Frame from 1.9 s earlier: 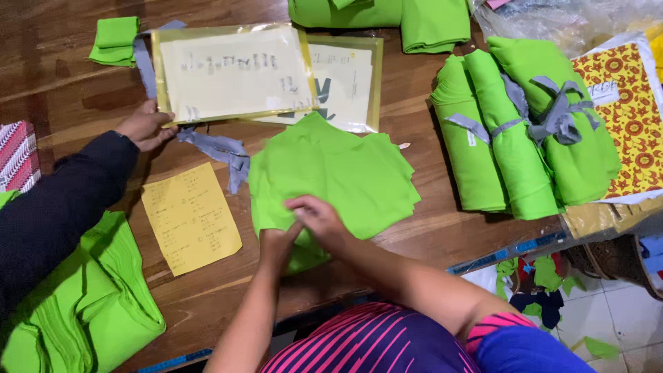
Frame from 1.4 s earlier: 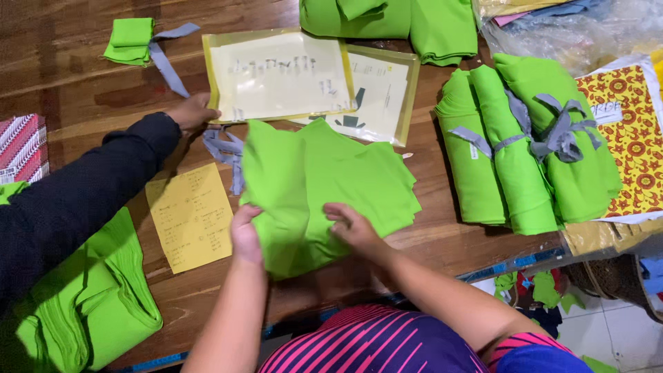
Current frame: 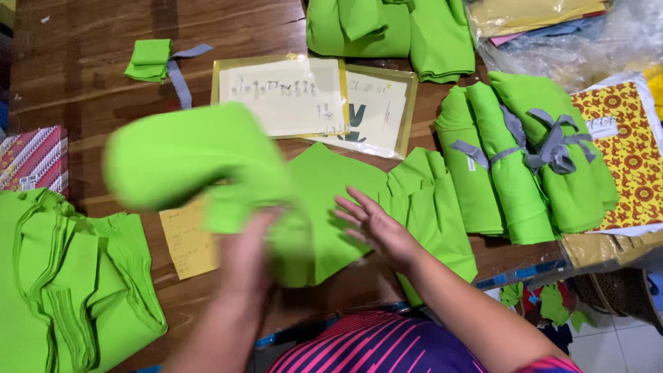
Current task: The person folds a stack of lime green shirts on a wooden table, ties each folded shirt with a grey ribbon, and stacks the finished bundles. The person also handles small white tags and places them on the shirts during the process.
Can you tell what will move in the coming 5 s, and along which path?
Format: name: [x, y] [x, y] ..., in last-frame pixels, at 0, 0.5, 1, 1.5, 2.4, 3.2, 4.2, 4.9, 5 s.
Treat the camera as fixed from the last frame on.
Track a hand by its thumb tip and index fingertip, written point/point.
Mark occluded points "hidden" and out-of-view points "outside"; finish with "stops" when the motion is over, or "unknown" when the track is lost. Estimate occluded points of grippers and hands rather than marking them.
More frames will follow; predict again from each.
lime green shirt pieces with white tag: [218, 171] [347, 212] [342, 212] [336, 213] [344, 212] [315, 223] [329, 228] [322, 242] [318, 245]
left hand: [269, 224]/[282, 197] [301, 248]/[287, 227] [313, 196]/[303, 175] [303, 206]/[300, 196] [307, 183]/[299, 173] [254, 192]/[257, 184] [276, 285]/[269, 275] [288, 279]/[284, 272] [314, 284]/[315, 284]
right hand: [375, 217]/[350, 194] [382, 191]/[346, 206] [404, 220]/[377, 221] [383, 205]/[393, 198] [372, 265]/[371, 261] [397, 212]/[407, 198] [373, 246]/[403, 236] [348, 228]/[345, 204] [330, 234]/[319, 201]

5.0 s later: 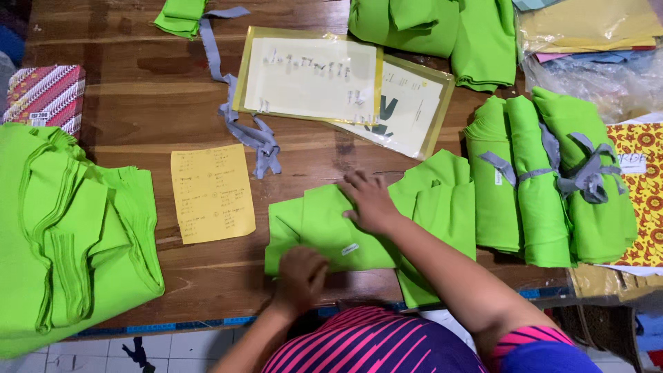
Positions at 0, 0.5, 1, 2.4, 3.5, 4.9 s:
lime green shirt pieces with white tag: [334, 230] [324, 214] [322, 227] [263, 259] [304, 236] [359, 232]
grey ribbon: [256, 141] [256, 141] [256, 141] [227, 96] [347, 227] [403, 197]
grey ribbon: [212, 52] [212, 52] [212, 52] [204, 53] [214, 75] [214, 75]
left hand: [326, 269]/[327, 269] [326, 262]/[316, 235] [323, 230]/[323, 227] [243, 255]/[266, 244] [304, 243]/[318, 225] [352, 212]/[352, 226]
right hand: [344, 221]/[339, 186] [337, 260]/[340, 246] [339, 262]/[327, 232] [244, 86]/[236, 83] [324, 221]/[308, 211] [363, 241]/[345, 239]

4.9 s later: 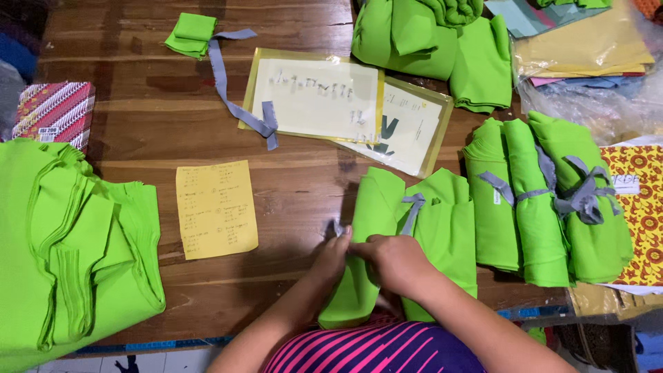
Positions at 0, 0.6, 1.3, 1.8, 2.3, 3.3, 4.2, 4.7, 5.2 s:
lime green shirt pieces with white tag: [365, 249] [372, 285] [338, 262] [344, 253] [349, 255] [333, 251] [343, 273] stops
grey ribbon: [408, 216] [348, 240] [328, 243] [331, 245] [338, 244] [340, 245] [307, 244] [317, 238] [330, 235]
left hand: [358, 229]/[357, 243] [359, 270]/[361, 265] [326, 245]/[335, 248] [337, 250]/[343, 240] [341, 250]/[350, 247] [308, 237]/[311, 249] [343, 259]/[341, 255] [334, 248]/[335, 255] [340, 268]/[327, 237]
right hand: [369, 258]/[352, 256] [372, 253]/[369, 252] [331, 275]/[328, 270] [345, 253]/[347, 248] [359, 255]/[351, 249] [405, 231]/[408, 255] [329, 228]/[315, 220] [333, 260]/[337, 256] [342, 260]/[340, 259]

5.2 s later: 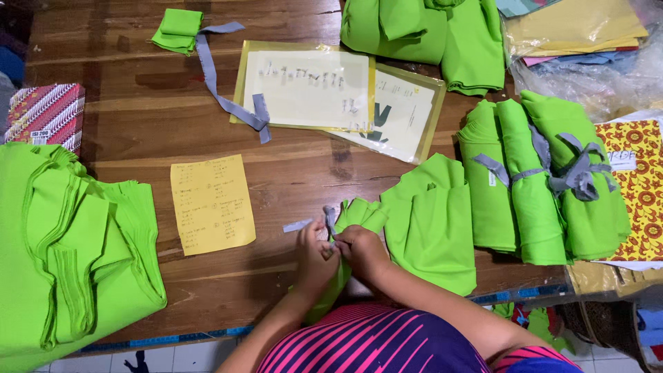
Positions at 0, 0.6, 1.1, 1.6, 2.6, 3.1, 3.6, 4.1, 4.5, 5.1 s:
lime green shirt pieces with white tag: [340, 257] [331, 255] [332, 255] [324, 244] [323, 211] [468, 130] [473, 170] [442, 189] [440, 198] [440, 198]
lime green shirt pieces stack: [431, 226] [431, 226] [431, 226] [431, 226] [431, 226] [431, 243] [350, 232] [341, 231] [343, 227] [343, 214]
grey ribbon: [325, 224] [321, 236] [327, 242] [330, 230] [322, 198] [467, 124] [475, 159] [443, 183] stops
left hand: [336, 256]/[322, 225] [345, 256]/[337, 261] [317, 251]/[313, 255] [292, 250]/[291, 254] [309, 242]/[329, 246] [392, 274]/[420, 263] [335, 290]/[335, 276] [340, 288]/[343, 279] [340, 291]/[333, 258] [345, 281]/[309, 235]
right hand: [338, 248]/[336, 247] [344, 256]/[342, 257] [338, 247]/[340, 246] [351, 223]/[361, 225] [343, 239]/[347, 215] [457, 184]/[490, 156] [464, 208]/[494, 184] [436, 227]/[460, 206] [382, 247]/[383, 235] [358, 271]/[364, 265]

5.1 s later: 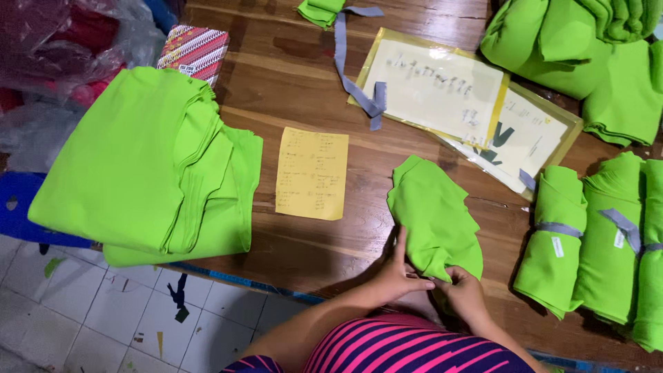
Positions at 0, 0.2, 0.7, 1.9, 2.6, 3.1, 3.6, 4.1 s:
lime green shirt pieces with white tag: [552, 240] [552, 240] [552, 240] [552, 240] [560, 228] [433, 234] [420, 241] [416, 233]
lime green shirt pieces stack: [435, 223] [434, 227] [435, 235] [425, 253] [449, 232] [486, 243] stops
grey ribbon: [557, 229] [557, 229] [557, 229] [557, 229] [565, 221] [448, 223] [442, 228] [468, 219]
left hand: [432, 289]/[403, 233] [431, 285]/[408, 232] [416, 272]/[417, 247] [414, 252]/[435, 251] [394, 241]/[373, 212] [422, 241]/[447, 250] [398, 230]/[438, 257] [405, 229]/[428, 240]
right hand: [433, 283]/[441, 280] [426, 285]/[421, 275] [422, 270]/[428, 252] [419, 283]/[414, 250] [536, 256]/[592, 230] [469, 252]/[472, 232] [451, 239]/[451, 235] [552, 223]/[562, 220]

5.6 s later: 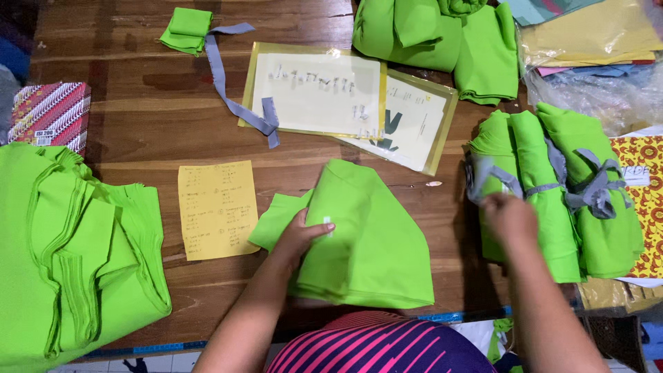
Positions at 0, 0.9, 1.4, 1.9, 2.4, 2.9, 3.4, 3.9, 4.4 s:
lime green shirt pieces with white tag: [334, 230] [353, 234] [338, 236] [352, 217] [348, 206] [358, 215] [368, 217] [378, 218] [561, 180]
grey ribbon: [483, 178] [474, 194] [474, 194] [474, 194] [474, 194] [474, 194] [474, 194] [474, 194] hidden
left hand: [338, 231]/[311, 215] [352, 233]/[330, 205] [353, 226]/[336, 207] [324, 221]/[317, 212] [316, 216]/[314, 212] [318, 210]/[319, 211] [318, 194]/[321, 200] [315, 164]/[321, 175] [327, 195]/[321, 202]
right hand: [486, 202]/[487, 200] [346, 246]/[343, 246] [353, 282]/[350, 250] [406, 224]/[404, 205] [465, 217]/[455, 209] [428, 264]/[434, 245] [423, 241]/[429, 241] [415, 240]/[419, 231] [662, 165]/[632, 138]

